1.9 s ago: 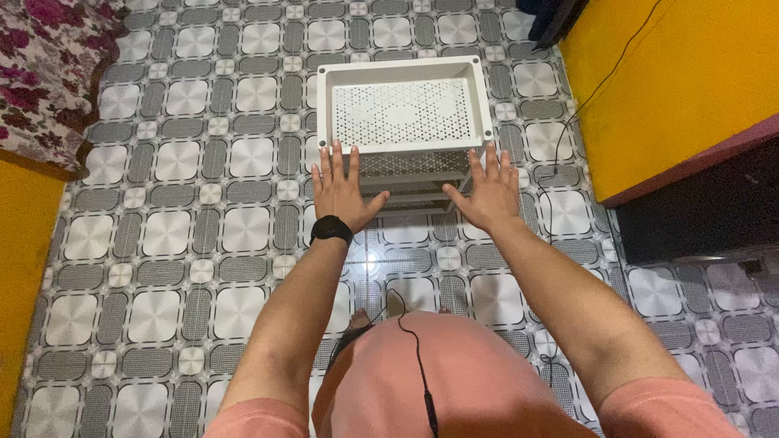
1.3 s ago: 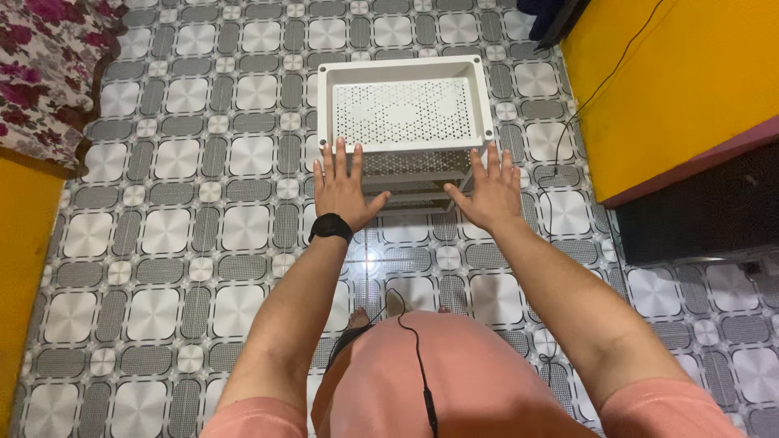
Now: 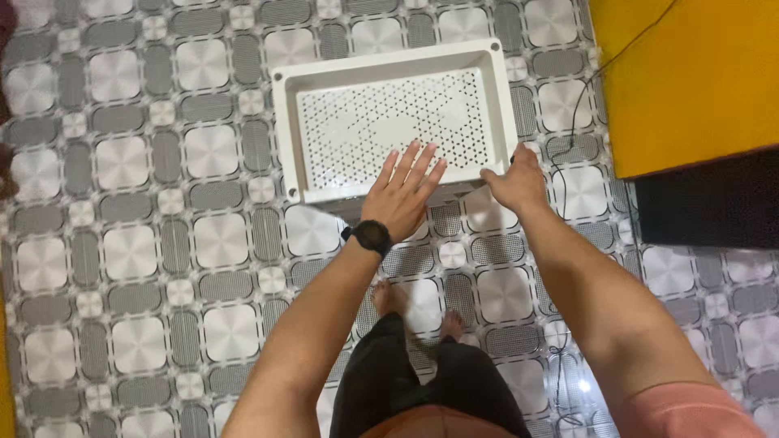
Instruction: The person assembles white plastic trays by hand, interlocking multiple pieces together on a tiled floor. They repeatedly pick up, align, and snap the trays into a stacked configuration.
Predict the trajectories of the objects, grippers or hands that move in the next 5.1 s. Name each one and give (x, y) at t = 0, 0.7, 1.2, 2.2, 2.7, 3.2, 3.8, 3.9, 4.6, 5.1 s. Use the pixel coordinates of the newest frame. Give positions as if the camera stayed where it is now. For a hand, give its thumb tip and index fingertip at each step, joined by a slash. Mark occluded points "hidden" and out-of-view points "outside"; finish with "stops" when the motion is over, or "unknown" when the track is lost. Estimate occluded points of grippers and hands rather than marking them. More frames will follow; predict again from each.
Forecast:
white perforated plastic tray: (393, 124) (377, 122) (381, 116) (366, 108) (361, 110) (362, 112) (365, 109) (366, 107) (365, 103) (370, 100)
left hand: (417, 199)/(442, 160) (374, 225)/(394, 182) (407, 199)/(393, 167) (434, 204)/(434, 189) (441, 199)/(436, 188) (441, 198)/(439, 189) (442, 201)/(442, 189) (443, 199)/(443, 188) (461, 199)/(443, 183) (462, 196)/(442, 186)
right hand: (484, 174)/(522, 144) (483, 171)/(500, 176) (435, 221)/(443, 226) (458, 167)/(462, 184) (441, 189)/(437, 195) (445, 194)/(444, 197) (449, 195)/(448, 198) (450, 194)/(448, 197) (464, 189)/(454, 192) (451, 191)/(447, 188)

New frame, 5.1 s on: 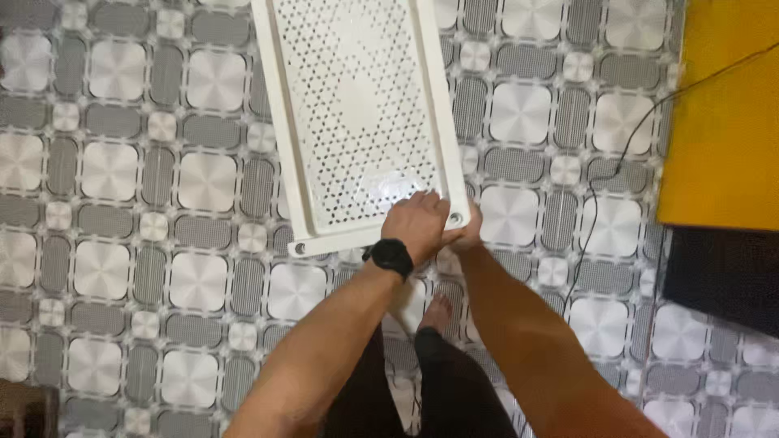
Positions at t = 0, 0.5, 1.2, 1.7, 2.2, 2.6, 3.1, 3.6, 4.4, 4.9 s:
white perforated plastic tray: (360, 102) (359, 94) (401, 100) (397, 107) (405, 111) (448, 107) (460, 100) (483, 129) (469, 138) (470, 136)
white plastic tiered rack: hidden hidden (344, 170) (340, 179) (351, 194) (407, 201) (429, 200) hidden hidden hidden
left hand: (455, 237)/(434, 218) (327, 219)/(314, 203) (416, 254)/(415, 238) (418, 258)/(416, 254) (414, 262)/(403, 233) (322, 164)/(276, 144) (335, 158)/(317, 167) (413, 252)/(411, 257) (396, 243)/(423, 248) (401, 235)/(426, 240)
right hand: (445, 209)/(441, 203) (477, 194)/(453, 196) (422, 215)/(437, 207) (425, 228)/(430, 229) (447, 235)/(456, 235) (546, 206)/(555, 210) (472, 200)/(485, 195) (428, 245)/(425, 254) (416, 256)/(409, 263) (416, 257)/(409, 266)

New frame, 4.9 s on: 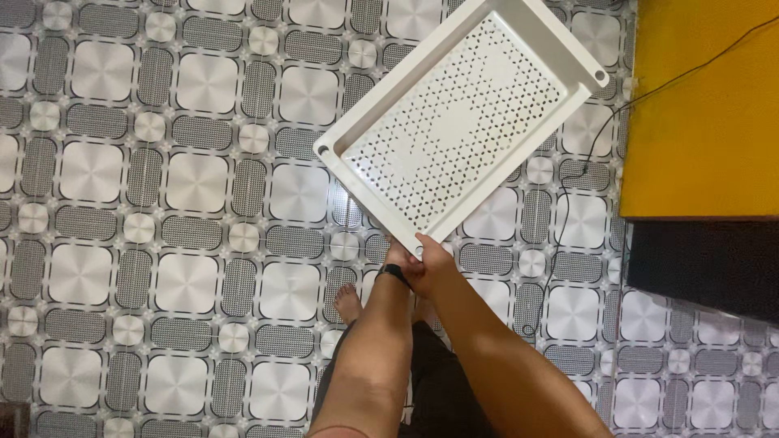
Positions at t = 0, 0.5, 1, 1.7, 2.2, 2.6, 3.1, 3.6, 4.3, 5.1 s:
white perforated plastic tray: (458, 122) (454, 118) (471, 116) (407, 76) (369, 87) (377, 99) (377, 98) (380, 131) (352, 148) (347, 135)
white plastic tiered rack: hidden hidden hidden hidden hidden hidden hidden hidden (385, 225) (349, 222)
left hand: (398, 220)/(422, 223) (400, 223)/(422, 228) (337, 153)/(337, 149) (401, 223)/(393, 200) (410, 226)/(404, 216) (413, 230)/(406, 220) (401, 238)/(392, 225) (305, 250)/(283, 229) (277, 242)/(261, 231) (422, 218)/(434, 228)
right hand: (419, 233)/(412, 243) (413, 233)/(405, 238) (439, 231)/(435, 245) (462, 174)/(457, 179) (416, 199)/(419, 205) (421, 198)/(425, 204) (403, 209)/(404, 212) (441, 225)/(431, 234) (504, 171)/(494, 176) (440, 224)/(443, 229)

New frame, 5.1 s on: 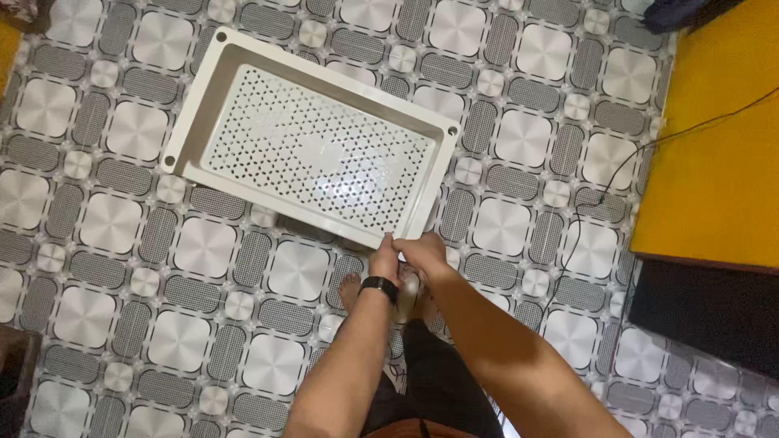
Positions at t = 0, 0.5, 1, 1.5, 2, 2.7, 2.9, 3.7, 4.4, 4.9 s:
white perforated plastic tray: (314, 146) (312, 149) (303, 162) (286, 149) (279, 154) (357, 111) (376, 118) (394, 71) (399, 93) (394, 124)
white plastic tiered rack: (310, 231) (302, 233) (212, 203) hidden hidden (228, 219) (210, 220) (225, 203) (114, 185) (98, 167)
white lattice side panel: hidden hidden hidden hidden hidden (289, 300) (281, 301) (306, 295) (194, 124) (154, 93)
left hand: (389, 233)/(402, 244) (387, 240)/(387, 238) (363, 263)/(361, 260) (305, 265)/(304, 258) (295, 271)/(286, 266) (249, 287)/(257, 269) (252, 352)/(254, 309) (230, 281)/(234, 269) (223, 212)/(206, 202) (211, 198)/(191, 192)
right hand: (396, 242)/(402, 246) (406, 224)/(414, 229) (428, 170)/(437, 166) (403, 208)/(408, 207) (402, 213)/(409, 205) (398, 235)/(395, 233) (399, 242)/(399, 240) (414, 176)/(411, 179) (408, 178)/(402, 178) (395, 193)/(395, 195)

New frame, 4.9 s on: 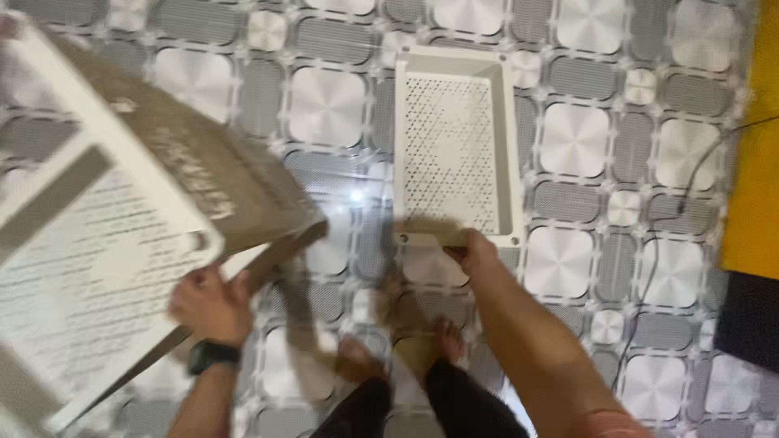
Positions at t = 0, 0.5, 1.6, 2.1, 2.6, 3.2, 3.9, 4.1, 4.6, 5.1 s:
white perforated plastic tray: (455, 148) (471, 137) (501, 128) stops
white plastic tiered rack: (91, 268) (127, 222) (228, 217) (232, 218) (236, 223) (238, 218) (227, 229) (219, 240) (185, 222) (195, 201)
white lattice side panel: (152, 152) (111, 161) (350, 148) (365, 204) (371, 213) (369, 199) (361, 264) (348, 299) (254, 362) (190, 362)
left hand: (242, 277)/(216, 272) (140, 297)/(112, 284) (335, 265)/(323, 250) (352, 274)/(372, 271) (360, 271)/(380, 267) (362, 267)/(378, 265) (327, 309)/(331, 324) (322, 317)/(323, 335) (267, 328)/(265, 335) (303, 285)/(322, 286)
right hand: (460, 233)/(457, 233) (468, 218)/(465, 219) (372, 224)/(359, 221) (368, 273)/(355, 276) (373, 280)/(359, 278) (375, 288)/(359, 285) (404, 195)/(393, 194) (389, 173)/(359, 196) (326, 286)/(329, 283) (299, 321)/(303, 318)

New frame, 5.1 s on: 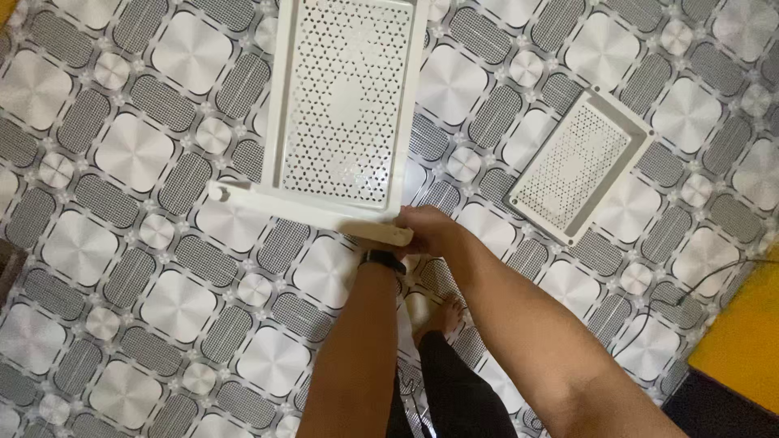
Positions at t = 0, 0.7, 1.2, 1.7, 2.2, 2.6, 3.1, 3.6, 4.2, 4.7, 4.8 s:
white plastic tiered rack: (346, 95) (336, 100) (342, 88) (343, 109) (385, 127) (411, 104) (417, 102) (409, 105) (404, 144) (466, 159) (476, 160)
white lattice side panel: (310, 211) (316, 182) (369, 159) (462, 151) (587, 206) (573, 199) (566, 194) (598, 188) stops
left hand: (388, 205)/(395, 216) (366, 199)/(357, 215) (360, 222)/(353, 193) (428, 219)/(425, 200) (503, 164)/(489, 146) (533, 98)/(514, 84) (523, 107)/(508, 83) (527, 111)/(509, 87) (450, 174)/(430, 138) (356, 252)/(371, 219) (367, 256)/(376, 231)
right hand: (391, 223)/(389, 225) (405, 204)/(398, 203) (430, 201)/(447, 187) (515, 200)/(515, 196) (580, 247)/(577, 250) (557, 236)/(557, 234) (548, 231)/(542, 230) (530, 204)/(518, 200) (508, 211)/(513, 203) (489, 241)/(482, 248) (471, 256)/(454, 260)

